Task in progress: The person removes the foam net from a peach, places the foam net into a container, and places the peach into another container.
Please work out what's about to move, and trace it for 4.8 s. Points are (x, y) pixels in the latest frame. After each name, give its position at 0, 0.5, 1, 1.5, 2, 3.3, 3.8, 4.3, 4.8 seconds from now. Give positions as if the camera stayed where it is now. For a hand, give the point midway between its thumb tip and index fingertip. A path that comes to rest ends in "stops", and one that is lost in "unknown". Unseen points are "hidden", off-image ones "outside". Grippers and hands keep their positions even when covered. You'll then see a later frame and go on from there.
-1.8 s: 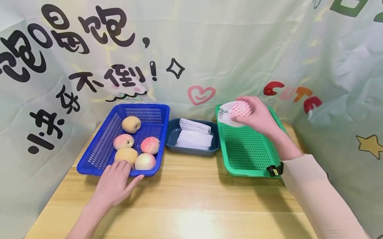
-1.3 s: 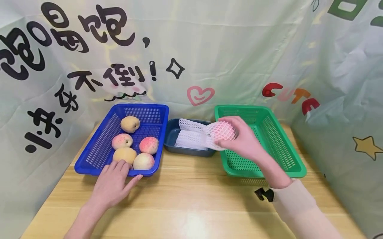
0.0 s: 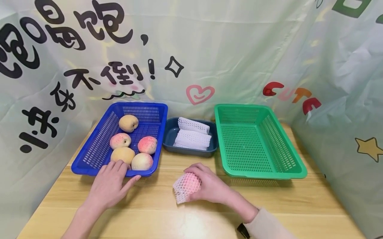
left hand: (135, 175) (136, 175) (136, 175) (136, 175) (136, 176) (145, 169) (181, 171) (201, 180) (201, 184)
right hand: (189, 186) (190, 184) (205, 171) (239, 168) (252, 172) stops

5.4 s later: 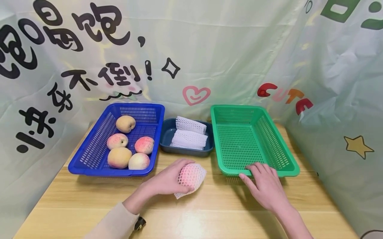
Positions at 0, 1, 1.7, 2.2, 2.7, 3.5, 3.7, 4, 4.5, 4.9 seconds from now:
pink and cream peach: (190, 176) (183, 147) (187, 147) (192, 147) (195, 147) (206, 136) (204, 137) (203, 138) (199, 140) (191, 143)
white foam net sleeve: (190, 179) (186, 145) (190, 146) (195, 147) (197, 147) (202, 137) (201, 138) (199, 139) (196, 142) (191, 147)
left hand: (197, 176) (192, 146) (194, 149) (197, 151) (199, 151) (180, 139) (184, 142) (186, 145) (191, 150) (194, 150)
right hand: (247, 172) (246, 171) (217, 144) (198, 143) (199, 144) (214, 135) (213, 135) (210, 136) (206, 137) (197, 141)

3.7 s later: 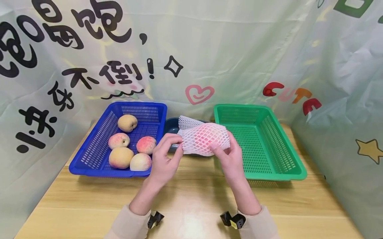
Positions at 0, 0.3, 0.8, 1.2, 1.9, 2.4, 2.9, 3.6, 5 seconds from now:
pink and cream peach: (208, 139) (206, 140) (202, 141) (194, 145) (194, 145) (192, 144) (191, 143) (187, 143) (137, 120)
white foam net sleeve: (204, 139) (202, 140) (199, 144) (194, 149) (193, 149) (195, 146) (199, 144) (207, 142) (191, 134)
left hand: (186, 144) (189, 147) (194, 151) (196, 152) (195, 152) (190, 150) (188, 147) (187, 140) (142, 118)
right hand: (217, 136) (214, 137) (209, 138) (200, 143) (200, 142) (205, 140) (209, 139) (218, 135) (206, 131)

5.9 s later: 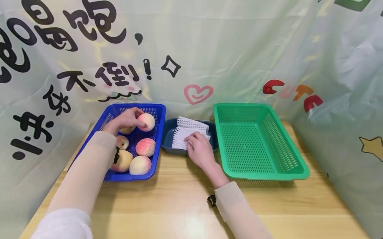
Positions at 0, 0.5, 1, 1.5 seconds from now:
left hand: (147, 119) (149, 126) (150, 128) unknown
right hand: (189, 142) (184, 147) (184, 148) unknown

